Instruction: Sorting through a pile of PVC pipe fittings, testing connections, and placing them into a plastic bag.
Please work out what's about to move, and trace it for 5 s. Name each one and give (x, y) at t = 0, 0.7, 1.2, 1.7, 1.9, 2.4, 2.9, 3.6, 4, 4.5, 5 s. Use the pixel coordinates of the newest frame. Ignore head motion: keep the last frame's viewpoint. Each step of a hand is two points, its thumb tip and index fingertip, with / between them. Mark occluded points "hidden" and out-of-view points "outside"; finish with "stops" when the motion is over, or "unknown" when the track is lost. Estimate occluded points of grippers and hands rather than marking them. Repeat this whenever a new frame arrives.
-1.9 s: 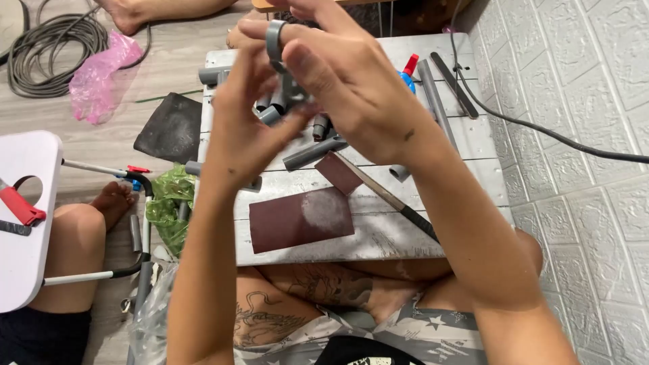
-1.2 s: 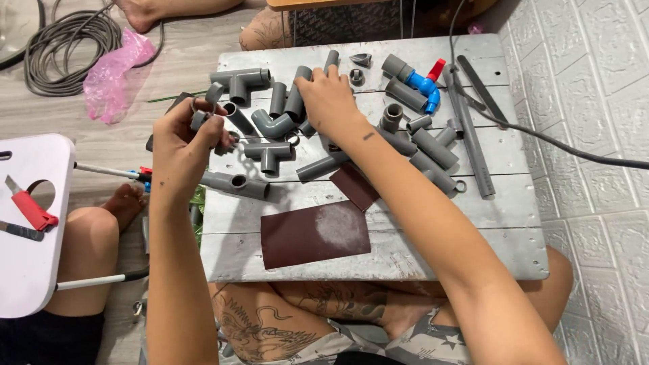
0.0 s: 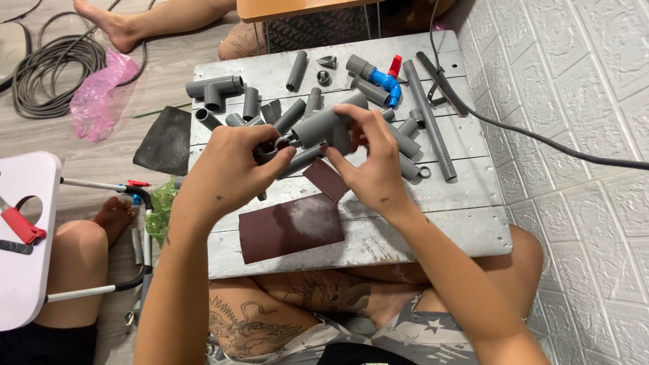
chain of gray PVC rings: (272, 149) (310, 170) (314, 173) (315, 182) (325, 184) (319, 195) (310, 203) (323, 215) (329, 226) (326, 235) (324, 248)
large gray PVC tee fitting: (331, 123) (343, 156) (337, 168) (343, 176) (346, 176) (365, 178) (363, 184) (379, 197) (376, 206) (369, 215) (371, 214)
left hand: (291, 153)/(280, 161) (312, 175)/(312, 155) (309, 178)/(318, 160) (316, 190)/(325, 172) (326, 193)/(335, 167) (319, 198)/(320, 184) (316, 197)/(321, 192) (325, 221)/(328, 204) (327, 221)/(333, 218) (328, 230)/(330, 230) (311, 243)/(311, 198)
right hand: (325, 148)/(338, 105) (339, 180)/(357, 141) (330, 190)/(342, 153) (336, 198)/(350, 159) (335, 196)/(349, 156) (362, 192)/(380, 168) (357, 199)/(376, 180) (375, 207)/(404, 171) (369, 219)/(419, 162) (363, 231)/(405, 172) (368, 239)/(393, 161)

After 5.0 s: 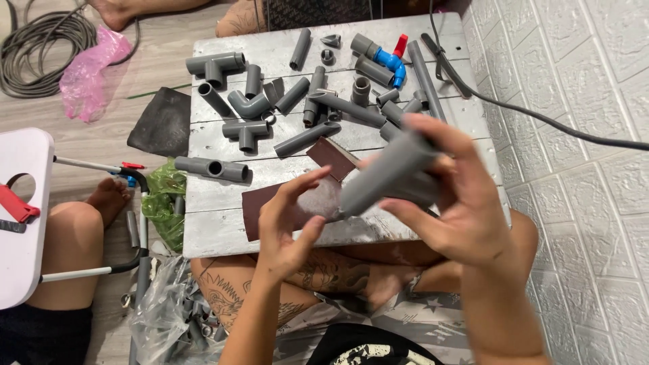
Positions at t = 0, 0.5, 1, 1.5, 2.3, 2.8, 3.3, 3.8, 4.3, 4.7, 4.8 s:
chain of gray PVC rings: (337, 216) (313, 175) (326, 185) (314, 189) (299, 253) (122, 240) (179, 184) (323, 147) stops
large gray PVC tee fitting: (392, 172) (333, 98) (362, 62) (376, 125) (368, 213) (391, 163) (366, 145) stops
clear plastic bag of fittings: (174, 309) (174, 309) (174, 309) (174, 309) (174, 309) (174, 309) (174, 309) (174, 309) (183, 313) (157, 339) (161, 336)
left hand: (321, 215)/(320, 172) (275, 157)/(332, 124) (327, 136)/(354, 148) (330, 190)/(332, 172) (321, 258)/(308, 237) (119, 229)/(81, 228) (169, 170)/(136, 164) (304, 184)/(296, 142) (200, 344)/(161, 335) outside outside/(90, 359)
right hand: (379, 209)/(409, 128) (314, 141)/(316, 34) (343, 79)/outside (379, 133)/(395, 89) (370, 224)/(386, 181) (391, 178)/(393, 137) (364, 163)/(374, 124) (330, 266)/(323, 265) (278, 347)/(283, 334) (280, 345)/(283, 333) (285, 350)/(286, 337)

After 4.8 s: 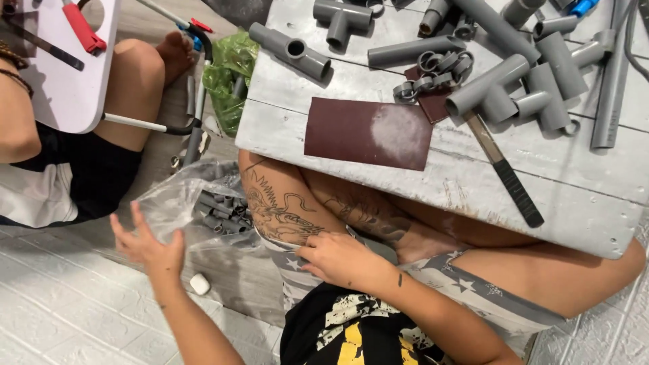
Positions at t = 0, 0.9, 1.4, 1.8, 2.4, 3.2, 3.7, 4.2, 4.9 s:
clear plastic bag of fittings: (198, 208) (167, 216) (105, 302) (241, 340) (417, 266) (409, 247) (408, 244) (399, 243) (404, 249)
left hand: (177, 232)/(136, 204) (136, 231)/(118, 217) outside (11, 287)/(108, 306) (369, 308)/(335, 235) (394, 291)/(368, 232) (384, 266)/(378, 228) (338, 243)/(340, 237) (367, 283)/(359, 235)
right hand: (304, 268)/(307, 256) (229, 244)/(227, 231) (241, 326)/(252, 323) outside/(396, 339) (488, 347)/outside (445, 296)/(433, 268) (395, 227)/(397, 244) (403, 240)/(390, 223) (381, 264)/(378, 264)

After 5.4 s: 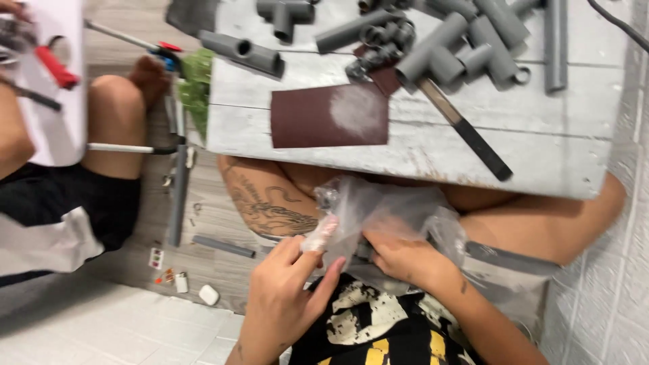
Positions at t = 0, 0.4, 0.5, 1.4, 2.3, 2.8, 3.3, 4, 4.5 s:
clear plastic bag of fittings: (385, 225) (396, 228) (400, 232) (393, 226) (382, 226) (369, 225) (375, 222) (382, 227) (387, 226)
left hand: (341, 261)/(331, 236) (333, 258)/(330, 226) (351, 277)/(355, 255) (355, 267)/(352, 213) (318, 245)/(307, 220) (294, 243)/(296, 239) (313, 240)/(311, 207) (316, 233)/(312, 219) (326, 236)/(320, 230)
right hand: (372, 258)/(364, 237) (438, 225)/(424, 208) (397, 214)/(408, 229) (362, 251)/(374, 238) (409, 310)/(355, 281) (412, 286)/(396, 269) (369, 260)/(347, 231) (408, 249)/(391, 234) (401, 289)/(409, 292)

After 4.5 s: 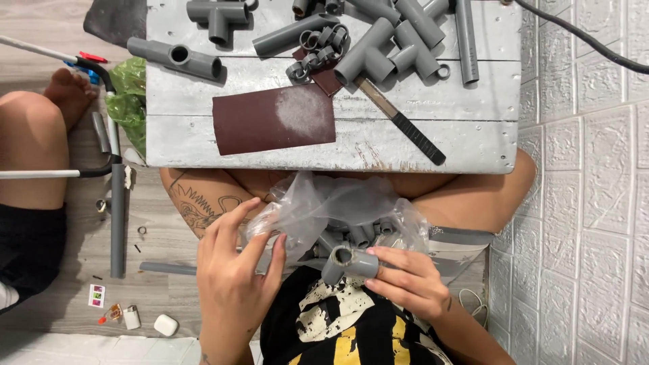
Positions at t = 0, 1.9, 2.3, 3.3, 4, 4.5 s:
gray PVC tee with short side outlet: (184, 59) (184, 59) (184, 59) (184, 59) (248, 153) (324, 204)
clear plastic bag of fittings: (340, 216) (79, 267) (97, 246) (153, 226) (148, 225) (148, 225)
left hand: (282, 234)/(275, 229) outside (48, 300)/(13, 292) (194, 230)/(178, 205) (220, 156)/(191, 134) (315, 166)/(298, 177)
right hand: (361, 276)/(367, 277) (160, 246)/(145, 232) (152, 220)/(128, 201) (173, 138)/(162, 129) (246, 167)/(236, 132) (314, 233)/(331, 234)

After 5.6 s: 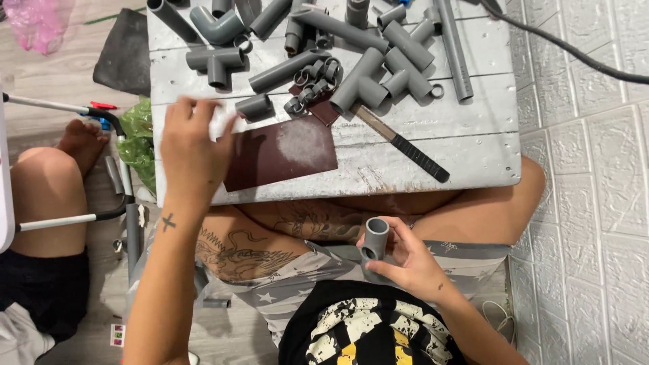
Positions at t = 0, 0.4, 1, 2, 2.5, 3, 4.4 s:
chain of gray PVC rings: (313, 85) (313, 85) (315, 81) (355, 243) (347, 237) (358, 253) hidden
gray PVC tee with short side outlet: (374, 246) (375, 244) (404, 203) (436, 191) (410, 196) (396, 201) (377, 196)
left hand: (232, 115)/(216, 107) (222, 112)/(199, 146) (288, 108)/(290, 94) (355, 247)/(350, 221) (369, 249)/(357, 203) (376, 269)/(371, 216) (364, 253)/(351, 196)
right hand: (364, 265)/(367, 229) (367, 260)/(371, 218) (408, 217)/(432, 161) (417, 237)/(497, 157) (397, 234)/(449, 157) (391, 235)/(411, 153) (371, 227)/(405, 142)

